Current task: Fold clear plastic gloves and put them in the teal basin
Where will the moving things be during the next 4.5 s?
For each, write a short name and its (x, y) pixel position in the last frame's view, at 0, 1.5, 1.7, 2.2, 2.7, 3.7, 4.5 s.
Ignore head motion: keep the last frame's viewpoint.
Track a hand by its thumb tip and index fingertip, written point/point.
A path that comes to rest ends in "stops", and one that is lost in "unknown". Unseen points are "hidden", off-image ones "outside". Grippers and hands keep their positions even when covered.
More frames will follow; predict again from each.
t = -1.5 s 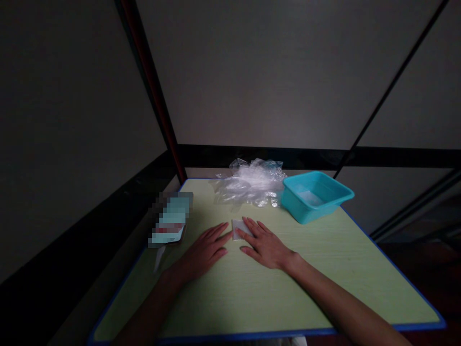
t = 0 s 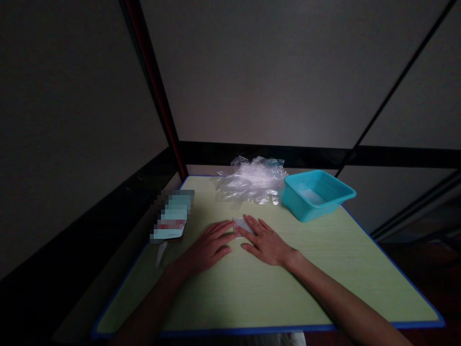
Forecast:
folded clear plastic glove: (244, 227) (243, 227) (243, 226) (246, 226) (247, 227) (247, 230) (245, 238)
left hand: (230, 250)/(239, 236) (244, 243)/(244, 222) (243, 243)/(244, 222) (239, 244)/(242, 216) (240, 244)/(245, 223) (240, 232)/(241, 235) (241, 228)/(236, 235)
right hand: (243, 249)/(237, 229) (243, 249)/(243, 222) (243, 249)/(243, 223) (258, 239)/(250, 227) (254, 235)/(254, 235) (259, 228)/(258, 229) (248, 237)/(252, 228)

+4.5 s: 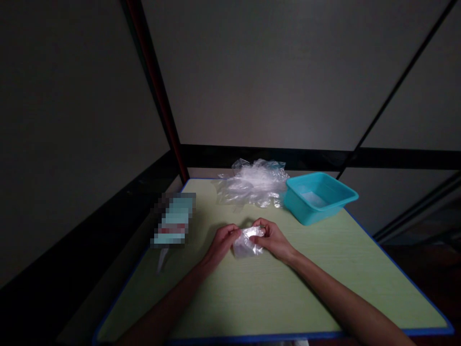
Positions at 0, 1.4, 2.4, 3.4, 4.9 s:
folded clear plastic glove: (247, 242) (241, 236) (248, 245) (251, 243) (344, 192)
left hand: (243, 231)/(238, 239) (238, 232)/(240, 230) (245, 241)/(253, 234) (250, 245)/(255, 238) (300, 199)/(292, 203)
right hand: (250, 241)/(254, 231) (245, 251)/(238, 249) (252, 229)/(252, 237) (253, 226)/(251, 235) (353, 178)/(347, 183)

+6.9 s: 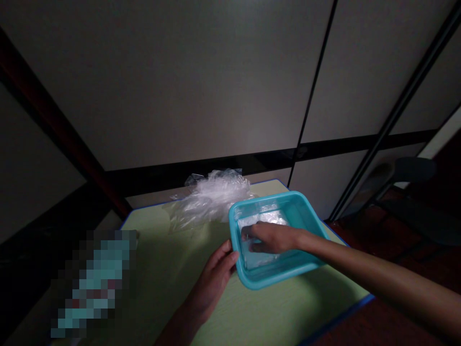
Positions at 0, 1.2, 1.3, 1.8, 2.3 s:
right hand: (252, 251)/(243, 243) (255, 245)/(247, 240) (255, 250)/(246, 242) (263, 261)/(242, 244) (269, 239)/(253, 231)

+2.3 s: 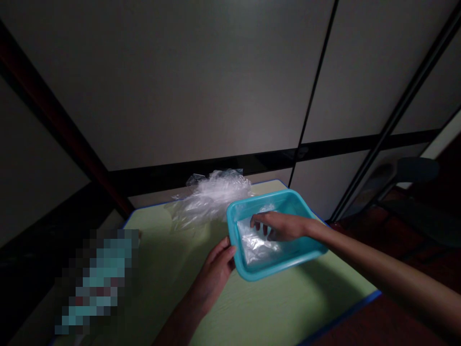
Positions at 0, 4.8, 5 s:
teal plastic basin: (275, 235) (281, 202) (281, 202)

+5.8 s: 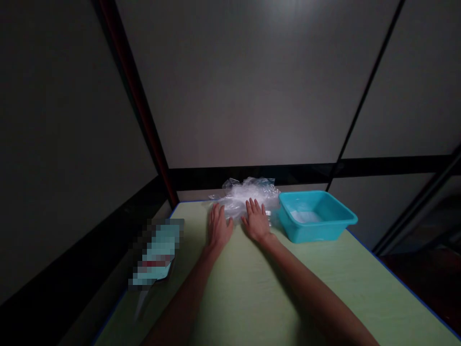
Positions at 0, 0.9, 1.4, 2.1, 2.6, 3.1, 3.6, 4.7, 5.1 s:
clear plastic glove: hidden (240, 207) (239, 206) (242, 207) (241, 211) (247, 281) (245, 299) (258, 302) (261, 302)
left hand: (229, 218)/(228, 207) (231, 222)/(234, 213) (230, 219)/(233, 219) (233, 216)/(235, 217) (234, 224)/(237, 226) (242, 289)/(243, 292) (250, 274)/(252, 247) (253, 276)/(249, 257) (251, 278)/(246, 249)
right hand: (243, 217)/(247, 201) (245, 220)/(240, 216) (246, 218)/(241, 218) (247, 217)/(245, 217) (246, 223)/(243, 224) (259, 274)/(257, 269) (251, 251)/(239, 240) (253, 259)/(251, 237) (256, 255)/(253, 235)

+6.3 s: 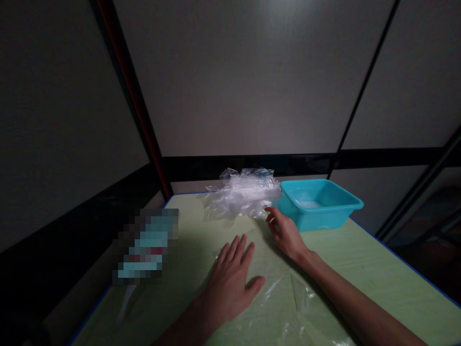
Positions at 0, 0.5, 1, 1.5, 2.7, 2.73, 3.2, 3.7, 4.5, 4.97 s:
clear plastic glove: (270, 288) (264, 293) (264, 294) (266, 295) (266, 294) (266, 294) (263, 292) (262, 290) (268, 297) (266, 294)
left hand: (262, 280)/(257, 246) (250, 261)/(233, 237) (239, 251)/(240, 237) (250, 265)/(245, 240) unknown
right hand: (272, 226)/(264, 212) (250, 256)/(245, 237) (251, 270)/(239, 256) (255, 256)/(250, 232) (266, 247)/(258, 228) (265, 247)/(258, 228) (269, 243)/(262, 224) stops

